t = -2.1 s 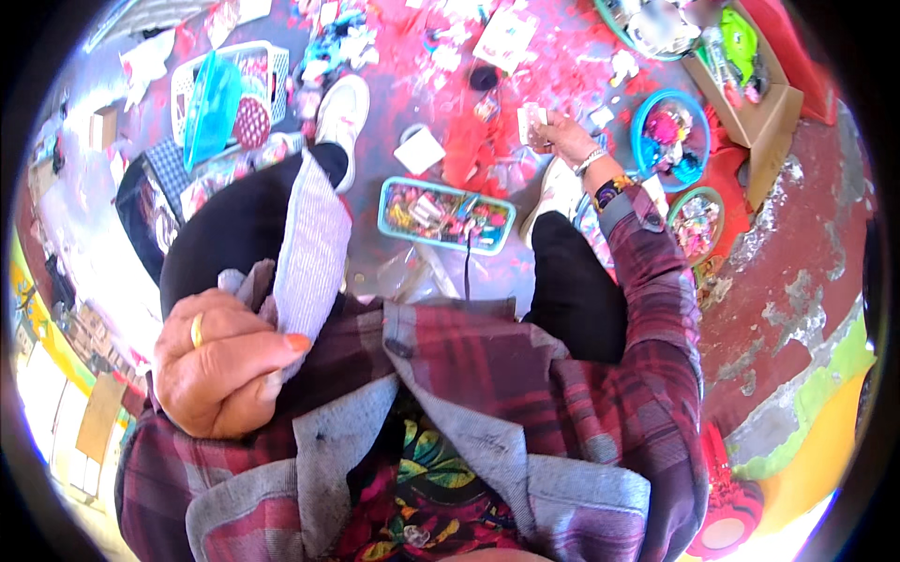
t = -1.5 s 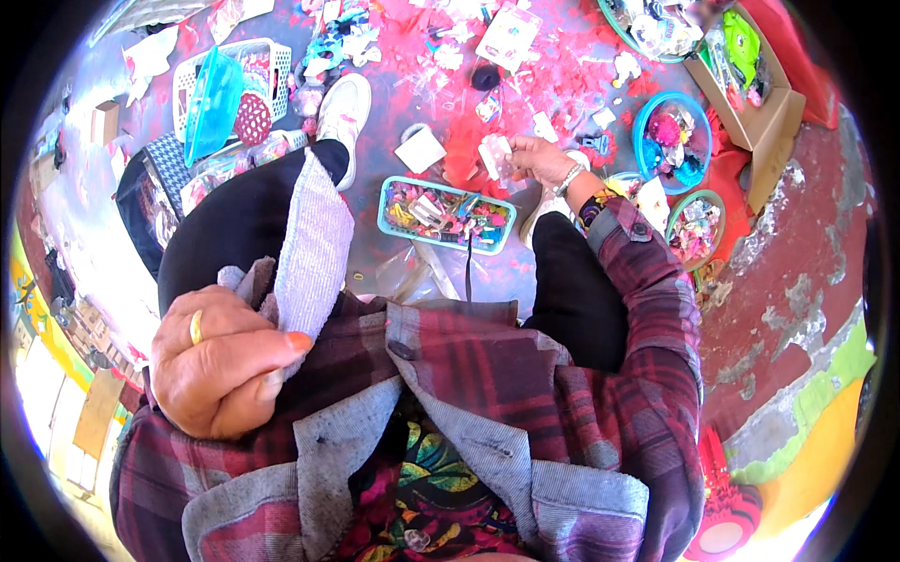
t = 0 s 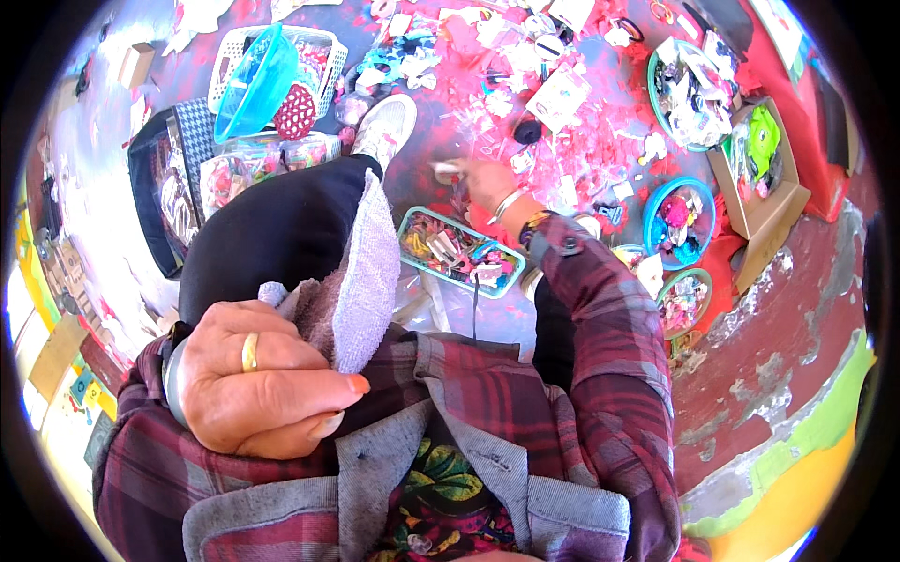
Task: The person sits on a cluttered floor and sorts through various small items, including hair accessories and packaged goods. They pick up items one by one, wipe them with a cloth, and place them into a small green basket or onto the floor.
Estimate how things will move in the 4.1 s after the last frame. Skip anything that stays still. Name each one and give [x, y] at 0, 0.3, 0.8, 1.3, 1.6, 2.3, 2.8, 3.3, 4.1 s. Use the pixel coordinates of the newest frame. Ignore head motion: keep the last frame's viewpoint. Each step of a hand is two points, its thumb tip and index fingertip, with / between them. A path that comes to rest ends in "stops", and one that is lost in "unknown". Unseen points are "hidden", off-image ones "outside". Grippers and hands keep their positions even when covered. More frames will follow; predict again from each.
lavender cloth: [360, 281] [358, 279] [372, 279] [359, 275] [374, 279] [359, 424] [482, 324] [487, 284] [482, 379]
white square card: [447, 169] [485, 145] [516, 168] stops
white ring hair tie: [452, 171] [452, 171] [444, 173] hidden hidden hidden hidden hidden [581, 508]
long white packet: [558, 98] [558, 98] [558, 98] [558, 98] [569, 90] [696, 306] [536, 469] [544, 461] hidden
left hand: [338, 403]/[357, 376] [339, 398]/[354, 378] [349, 403]/[370, 377] [332, 402]/[356, 373] [337, 395]/[367, 370] [398, 403]/[410, 384] [538, 315]/[544, 295] [555, 270]/[553, 245] [535, 381]/[536, 353]
right hand: [467, 178]/[460, 167] [494, 156]/[487, 151] [448, 172]/[451, 162] [511, 129]/[524, 122] [545, 112]/[562, 107] [680, 314]/[684, 311] [525, 459]/[523, 458] [533, 447]/[533, 447] [607, 458]/[619, 445]

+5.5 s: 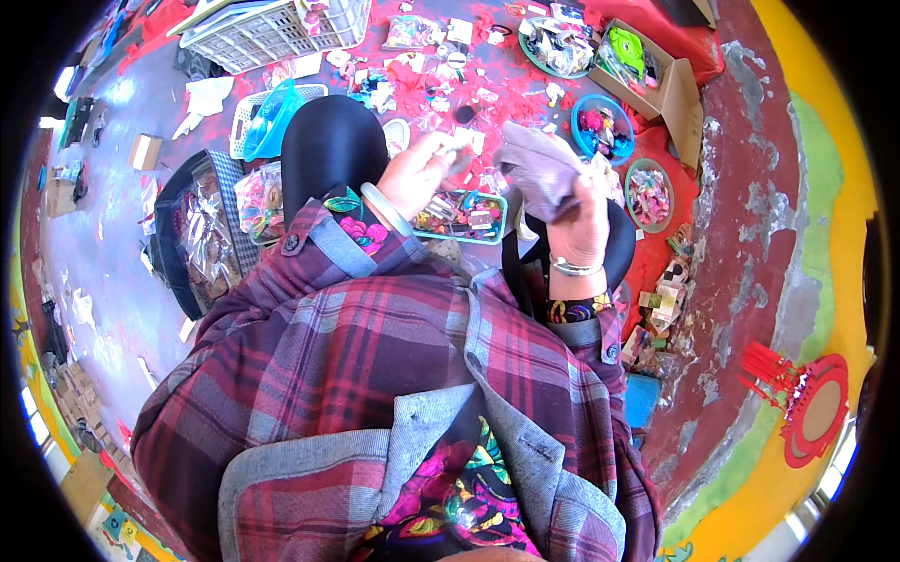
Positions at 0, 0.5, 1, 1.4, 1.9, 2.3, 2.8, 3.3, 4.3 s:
lavender cloth: [537, 169] [496, 179] [522, 155] [485, 147] [494, 177] [509, 155] [533, 174] [552, 164] [536, 124]
white ring hair tie: [456, 157] [463, 161] [471, 166] [434, 117] [474, 136] [488, 134] [505, 131] [533, 163] [478, 80]
left hand: [452, 158]/[467, 145] [481, 194]/[501, 191] [458, 150]/[477, 146] [416, 122]/[442, 115] [465, 128]/[486, 126] [481, 150]/[499, 144] [485, 125]/[504, 111] [517, 157]/[532, 156] [449, 67]/[479, 71]
right hand: [582, 178]/[562, 154] [515, 169]/[515, 159] [534, 175]/[537, 162] [513, 187]/[510, 177] [503, 184]/[503, 170] [495, 188]/[498, 166] [574, 163]/[553, 133] [537, 181]/[552, 137] [539, 148]/[552, 114]

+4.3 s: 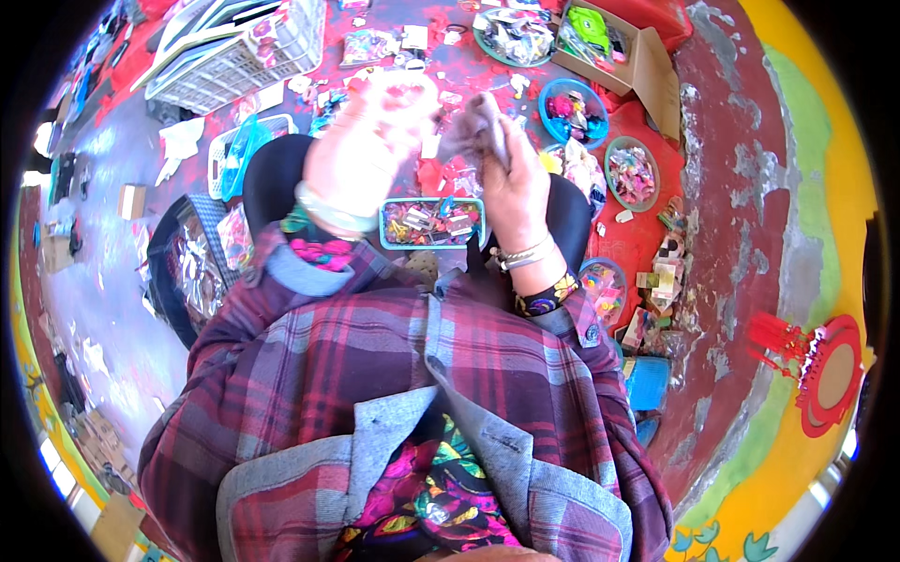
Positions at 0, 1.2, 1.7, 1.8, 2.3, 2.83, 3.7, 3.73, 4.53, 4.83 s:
lavender cloth: [475, 129] [426, 115] [430, 175] [415, 176] [292, 123] [321, 95] [329, 99] stops
left hand: [369, 92]/[403, 89] [457, 75]/[462, 77] [461, 125]/[462, 129] [444, 119]/[447, 124] [258, 73]/[291, 84] [331, 113]/[333, 95] [340, 121]/[344, 100] [341, 121]/[345, 101] [332, 122]/[341, 101] [340, 121]/[345, 100]
right hand: [483, 154]/[490, 115] [628, 390]/[625, 389] [553, 391]/[552, 388] [572, 391]/[572, 388] [561, 98]/[557, 97] [416, 89]/[430, 84] [478, 90]/[473, 91] [482, 92]/[476, 94] [444, 100]/[450, 96] [442, 103]/[445, 102]

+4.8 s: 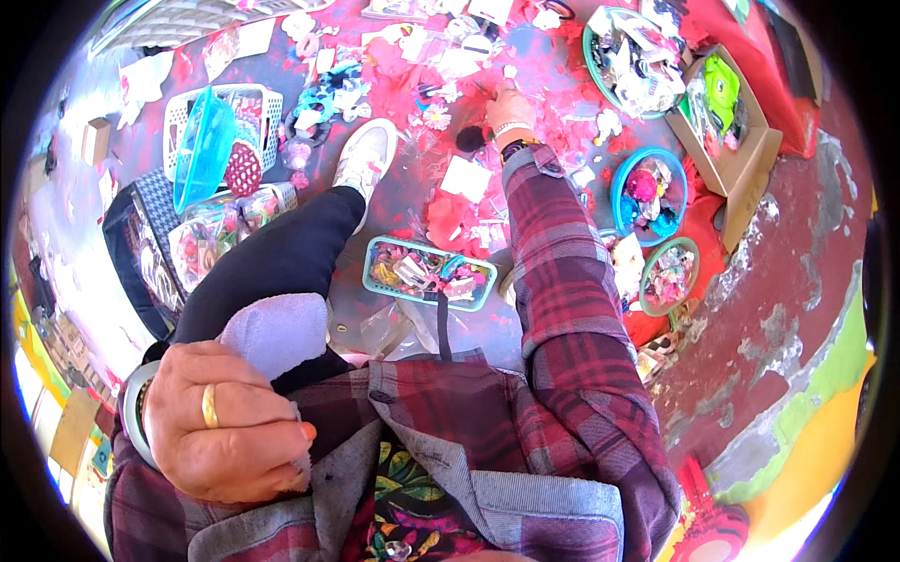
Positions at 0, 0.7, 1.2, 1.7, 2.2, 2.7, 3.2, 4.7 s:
lavender cloth: [276, 333] [264, 348] [269, 336] [267, 343] [257, 339] [243, 331] [242, 337] [238, 328]
black fuzzy hair accessory: [470, 139] [470, 139] [481, 133] [504, 134] [526, 97] [432, 101] [508, 98] [446, 96]
left hand: [300, 456]/[300, 432] [299, 471]/[300, 458] [300, 464]/[301, 450] [298, 476]/[301, 456] [295, 489]/[290, 466] [276, 468]/[275, 440] [276, 472]/[273, 449] [270, 473]/[273, 441]
right hand: [493, 104]/[498, 100] [428, 258]/[428, 250] [487, 135]/[486, 118] [504, 140]/[496, 114] [531, 116]/[535, 89] [443, 104]/[444, 88] [486, 100]/[489, 101] [446, 100]/[457, 103]

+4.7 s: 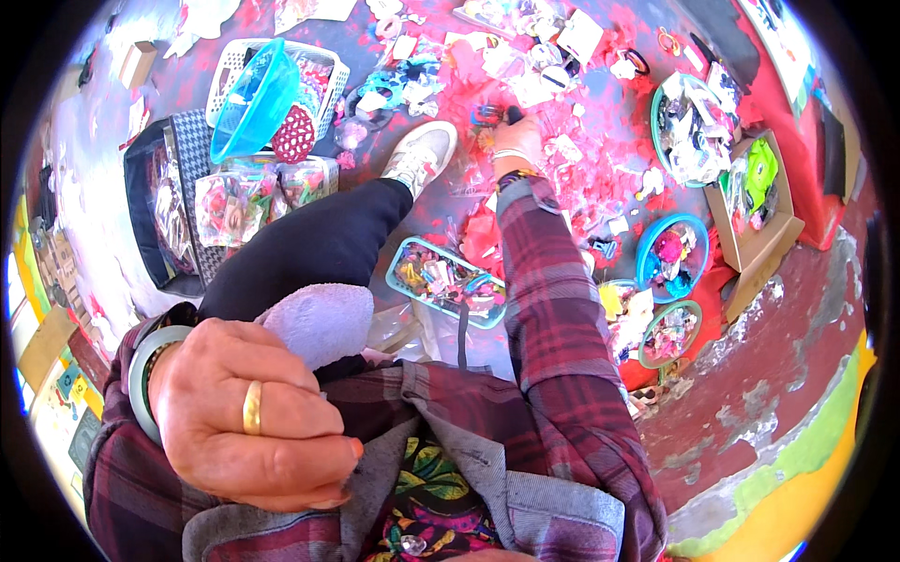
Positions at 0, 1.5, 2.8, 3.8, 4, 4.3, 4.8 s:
lavender cloth: [318, 323] [341, 330] [420, 478] [449, 447] [463, 448] [463, 451] [459, 433]
black fuzzy hair accessory: [513, 115] [623, 186] outside [608, 542] [583, 479] [621, 502] [594, 490]
blue card of black hairpins: [565, 148] [592, 161] [485, 451] [504, 374] [518, 370] stops
left hand: [331, 483]/[349, 453] [344, 474]/[355, 455] [489, 476]/[502, 465] [511, 431]/[517, 415] [527, 427]/[529, 413] [521, 430]/[524, 412] [523, 417]/[529, 403]
right hand: [512, 119]/[521, 125] [605, 165]/[609, 168] [530, 495]/[543, 469] [607, 467]/[621, 458] [581, 395]/[585, 394] [612, 408]/[620, 405] [578, 417]/[585, 415]

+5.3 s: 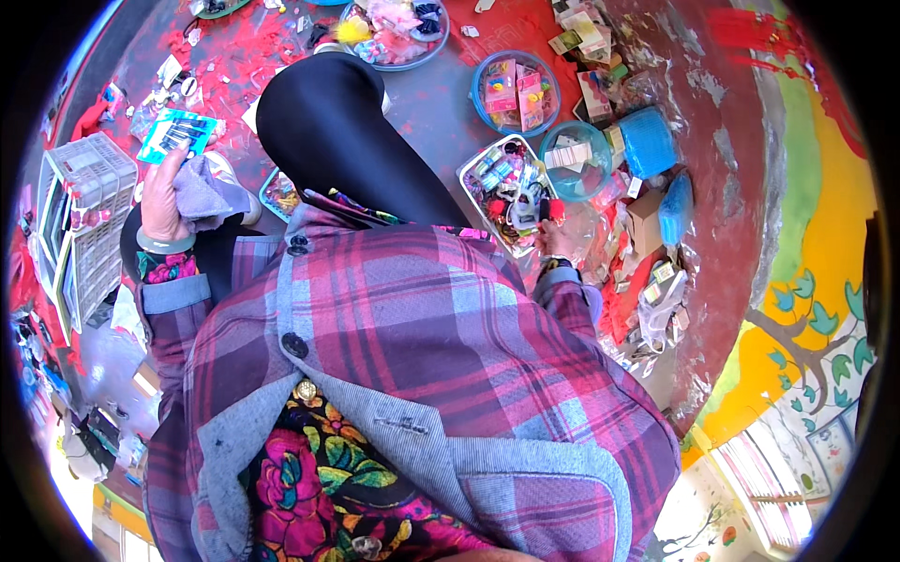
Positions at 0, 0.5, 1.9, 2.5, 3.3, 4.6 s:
lavender cloth: [210, 191] [207, 180] [190, 118] [194, 141] [216, 110] [185, 116]
blue card of black hairpins: [177, 136] [167, 126] [171, 133] [131, 183] [313, 408] hidden
left hand: [177, 144]/[192, 137] [174, 135]/[184, 116] [180, 150]/[190, 126] [138, 205]/[133, 186] [318, 413]/[313, 412] [112, 178]/[110, 169]
right hand: [545, 218]/[542, 222] [460, 64]/[456, 52] [221, 122]/[175, 126] [215, 129]/[175, 134] [216, 96]/[195, 102] [170, 77]/[166, 69]

